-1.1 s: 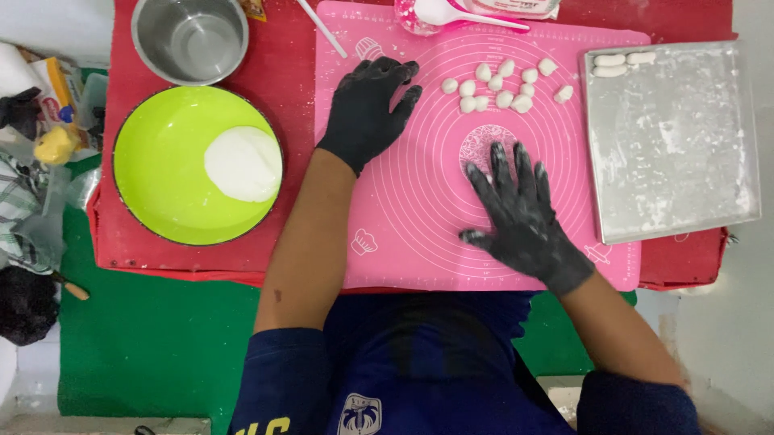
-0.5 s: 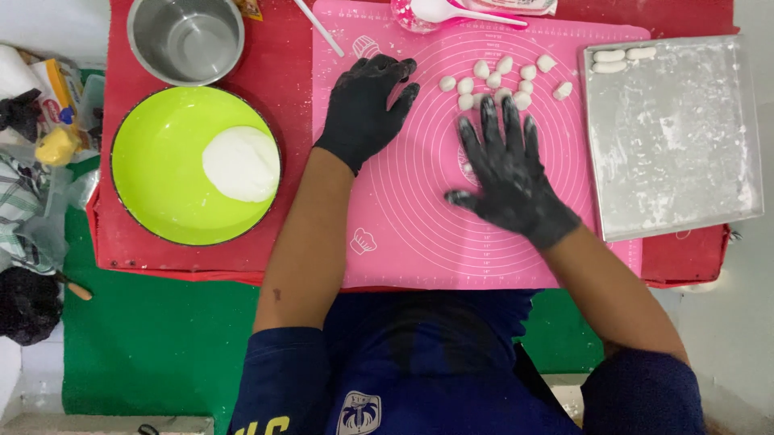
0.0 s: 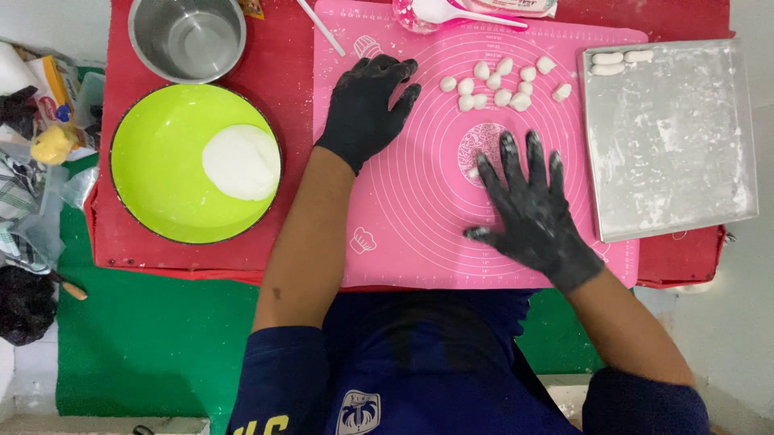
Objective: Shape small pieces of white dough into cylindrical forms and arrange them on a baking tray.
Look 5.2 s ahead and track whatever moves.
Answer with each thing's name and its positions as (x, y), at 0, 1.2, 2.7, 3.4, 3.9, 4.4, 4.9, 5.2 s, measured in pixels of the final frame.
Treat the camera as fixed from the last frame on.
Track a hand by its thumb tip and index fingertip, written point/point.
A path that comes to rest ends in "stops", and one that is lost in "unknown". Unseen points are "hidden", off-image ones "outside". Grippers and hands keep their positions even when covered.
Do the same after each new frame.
small white dough cylinder: (474, 174) (484, 185) hidden (678, 81) (618, 75) (613, 79) (608, 81) (607, 81)
right hand: (462, 232)/(479, 156) (475, 257)/(494, 182) (499, 195)/(469, 187) (689, 76)/(681, 67) (630, 85)/(632, 62) (623, 86)/(627, 63) (626, 82)/(628, 71) (616, 90)/(620, 81)

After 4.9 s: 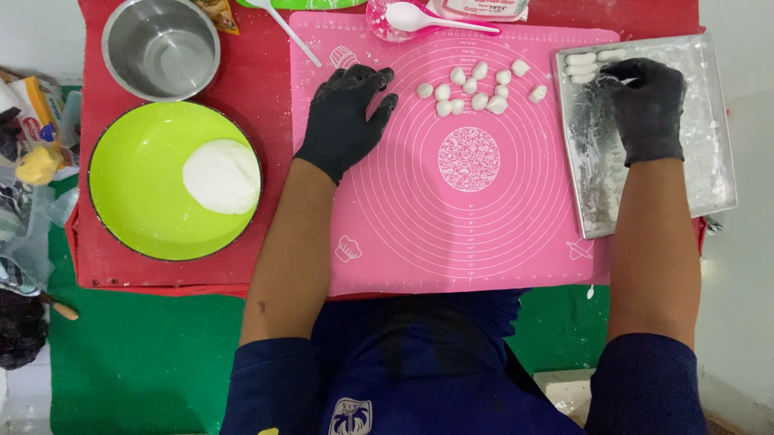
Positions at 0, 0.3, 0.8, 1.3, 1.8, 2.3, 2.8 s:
right hand: (600, 79)/(602, 69) (591, 87)/(595, 79) (600, 72)/(612, 60) (538, 102)/(534, 84) (541, 99)/(533, 73) (541, 101)/(544, 73) (539, 95)/(535, 85)

